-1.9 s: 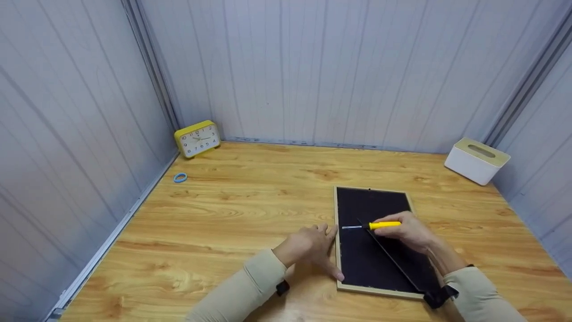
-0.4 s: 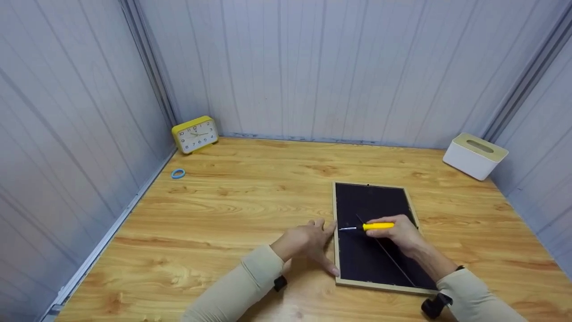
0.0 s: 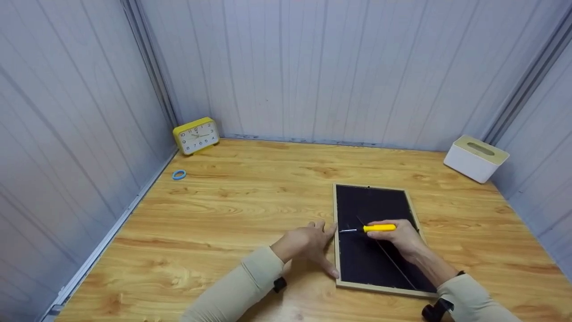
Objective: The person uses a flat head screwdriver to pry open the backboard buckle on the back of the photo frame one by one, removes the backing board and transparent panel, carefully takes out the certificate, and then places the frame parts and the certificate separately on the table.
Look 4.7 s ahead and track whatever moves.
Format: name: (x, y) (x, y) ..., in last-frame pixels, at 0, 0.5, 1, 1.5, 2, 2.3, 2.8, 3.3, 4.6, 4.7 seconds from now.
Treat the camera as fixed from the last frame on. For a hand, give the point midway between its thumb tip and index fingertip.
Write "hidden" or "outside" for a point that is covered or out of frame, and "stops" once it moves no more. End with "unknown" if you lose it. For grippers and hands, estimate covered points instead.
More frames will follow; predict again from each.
yellow-handled screwdriver: (370, 228) (366, 221) (351, 213) (352, 214) (386, 209) (437, 199) (452, 220) stops
left hand: (335, 248) (336, 244) (334, 244) (335, 244) (335, 245) (335, 244) (335, 244) (336, 244) (332, 236) (329, 236)
right hand: (365, 228) (359, 221) (341, 217) (344, 219) (389, 210) (437, 202) (455, 222) (458, 210) (386, 238) (380, 238)

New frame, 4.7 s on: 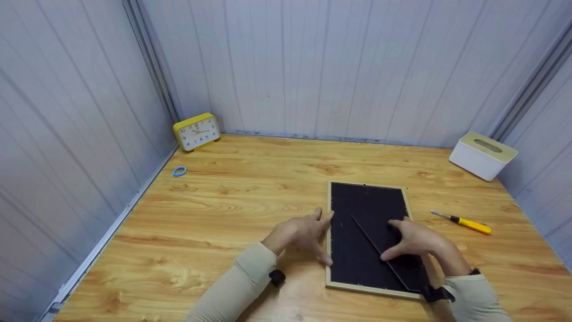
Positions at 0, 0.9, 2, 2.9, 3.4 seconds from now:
wooden photo frame: (373, 236) (345, 237) (344, 238) (340, 243) (340, 243)
black backing board with stand: (373, 236) (345, 236) (345, 235) (334, 210) (335, 205)
left hand: (331, 234) (301, 239) (303, 205) (295, 192) (294, 192)
right hand: (383, 237) (353, 246) (357, 237) (368, 227) (373, 227)

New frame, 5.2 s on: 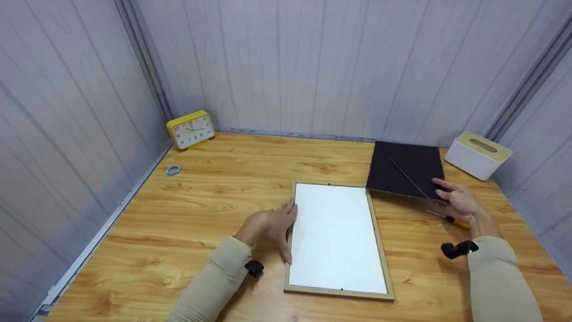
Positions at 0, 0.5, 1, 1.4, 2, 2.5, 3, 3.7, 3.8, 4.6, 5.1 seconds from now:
black backing board with stand: (407, 170) (410, 175) (411, 176) (413, 176) stops
right hand: (430, 182) (426, 189) (432, 195) (431, 196) (435, 194) (422, 187) (367, 238) (362, 249) (362, 249) (359, 241) (361, 217)

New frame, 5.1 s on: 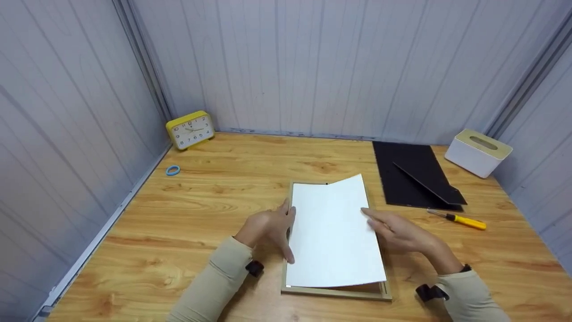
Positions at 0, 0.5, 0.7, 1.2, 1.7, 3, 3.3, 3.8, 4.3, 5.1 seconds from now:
red-bordered paper certificate: (333, 233) (335, 231) (340, 222) (357, 185) (385, 138) (338, 161) (333, 159) stops
right hand: (360, 216) (366, 213) (374, 204) (396, 188) (401, 171) (337, 170) (333, 167) (336, 164) (342, 164) (349, 200)

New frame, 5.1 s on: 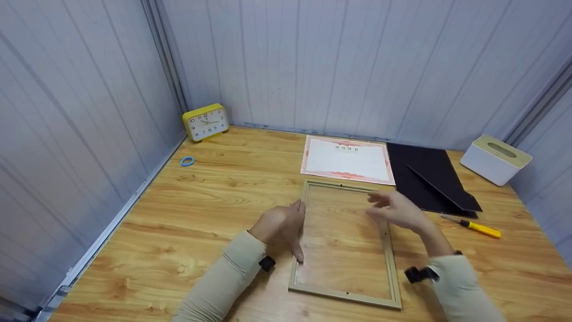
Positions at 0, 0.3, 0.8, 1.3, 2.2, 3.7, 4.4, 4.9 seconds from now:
left hand: (302, 228) (302, 228) (304, 231) (302, 234) (302, 234) (299, 218) (296, 208) (298, 218)
right hand: (363, 201) (374, 236) (375, 243) (373, 250) (382, 227) (372, 225) stops

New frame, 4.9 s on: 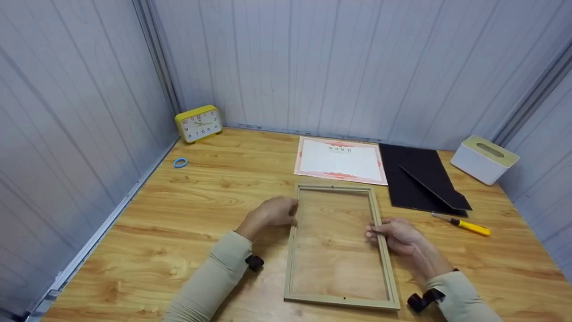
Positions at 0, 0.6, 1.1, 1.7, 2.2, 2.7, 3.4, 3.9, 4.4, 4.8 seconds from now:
transparent panel: (339, 241) (338, 240) (338, 238) (335, 235) (329, 228) (327, 228) (313, 206) (307, 187) (295, 162) (278, 158)
left hand: (291, 219) (296, 205) (300, 202) (302, 198) (295, 193) (294, 193) (288, 176) (286, 172) (273, 156) (260, 157)

